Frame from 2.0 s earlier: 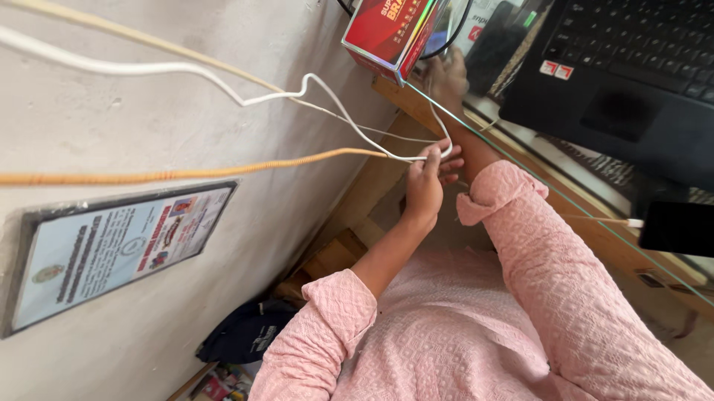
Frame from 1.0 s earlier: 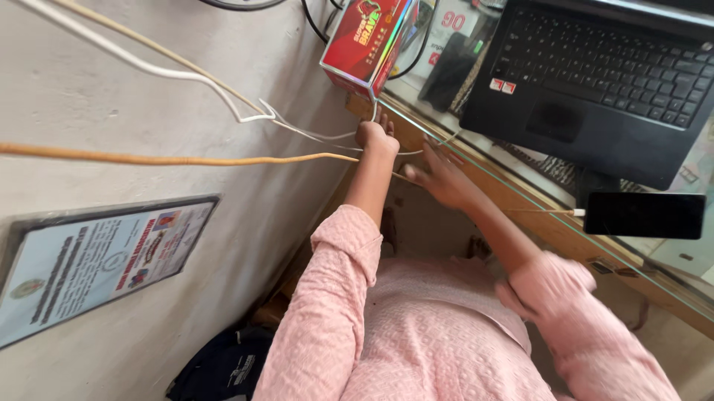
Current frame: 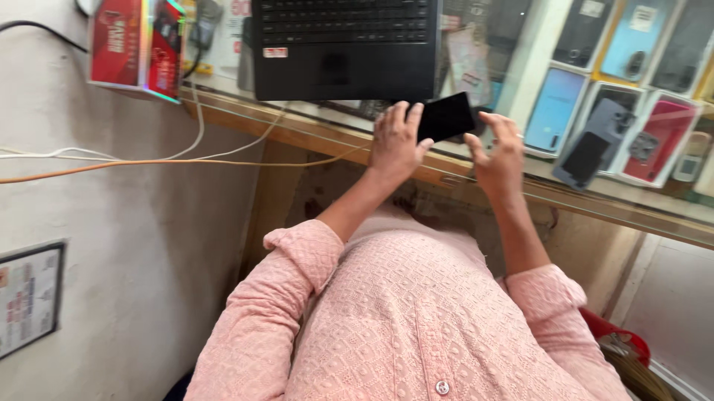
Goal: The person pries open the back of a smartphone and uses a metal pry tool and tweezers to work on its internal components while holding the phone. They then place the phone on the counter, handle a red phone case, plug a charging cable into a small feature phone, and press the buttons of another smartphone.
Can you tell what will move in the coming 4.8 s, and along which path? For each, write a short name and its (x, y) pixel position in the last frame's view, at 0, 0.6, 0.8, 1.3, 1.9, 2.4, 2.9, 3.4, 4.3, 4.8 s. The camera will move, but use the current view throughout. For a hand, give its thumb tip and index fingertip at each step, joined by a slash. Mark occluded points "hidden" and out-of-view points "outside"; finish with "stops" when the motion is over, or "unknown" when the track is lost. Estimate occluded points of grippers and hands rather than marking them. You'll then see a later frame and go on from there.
black smartphone: (435, 120) (443, 124) (446, 127) (439, 144) (440, 143) (436, 142) (452, 149) (433, 140) (371, 155) (381, 159)
left hand: (433, 141)/(417, 101) (434, 143)/(420, 110) (438, 147)/(424, 117) (459, 138)/(457, 122) (455, 127)/(450, 121) (443, 105)/(440, 103) (439, 102)/(438, 104) (481, 117)/(423, 87) (371, 91)/(339, 75) (385, 96)/(351, 78)
right hand: (465, 132)/(480, 108) (443, 127)/(469, 103) (444, 129)/(469, 109) (471, 125)/(478, 121) (477, 137)/(479, 129) (465, 115)/(467, 102) (466, 132)/(468, 129) (446, 134)/(450, 127) (414, 147)/(413, 142) (421, 155)/(423, 152)

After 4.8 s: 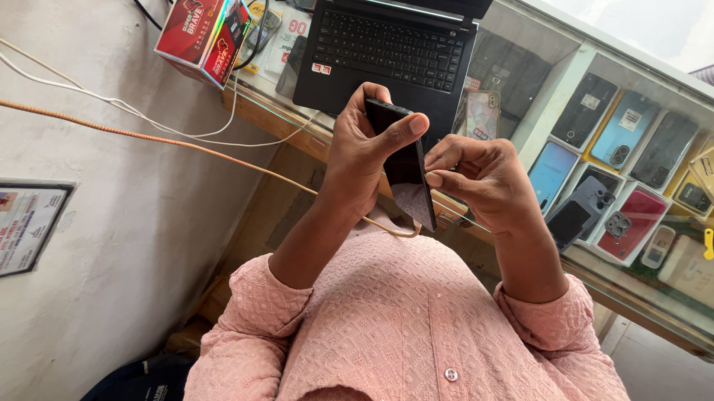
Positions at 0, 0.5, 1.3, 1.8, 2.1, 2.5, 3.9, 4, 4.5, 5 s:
black smartphone: (404, 165) (406, 171) (401, 169) (423, 172) (451, 173) (465, 173) (466, 172) stops
left hand: (416, 119)/(389, 101) (422, 126)/(394, 107) (423, 130)/(392, 110) (443, 130)/(419, 111) (485, 137)/(460, 109) (507, 141)/(483, 110) (510, 143)/(488, 109) stops
right hand: (432, 178)/(433, 177) (436, 185)/(436, 183) (430, 188)/(430, 184) (437, 189)/(437, 186) (465, 194)/(466, 191) (480, 195)/(480, 195) (481, 196)/(479, 196) (481, 196)/(480, 196) (483, 193)/(480, 193) (482, 190)/(480, 189)

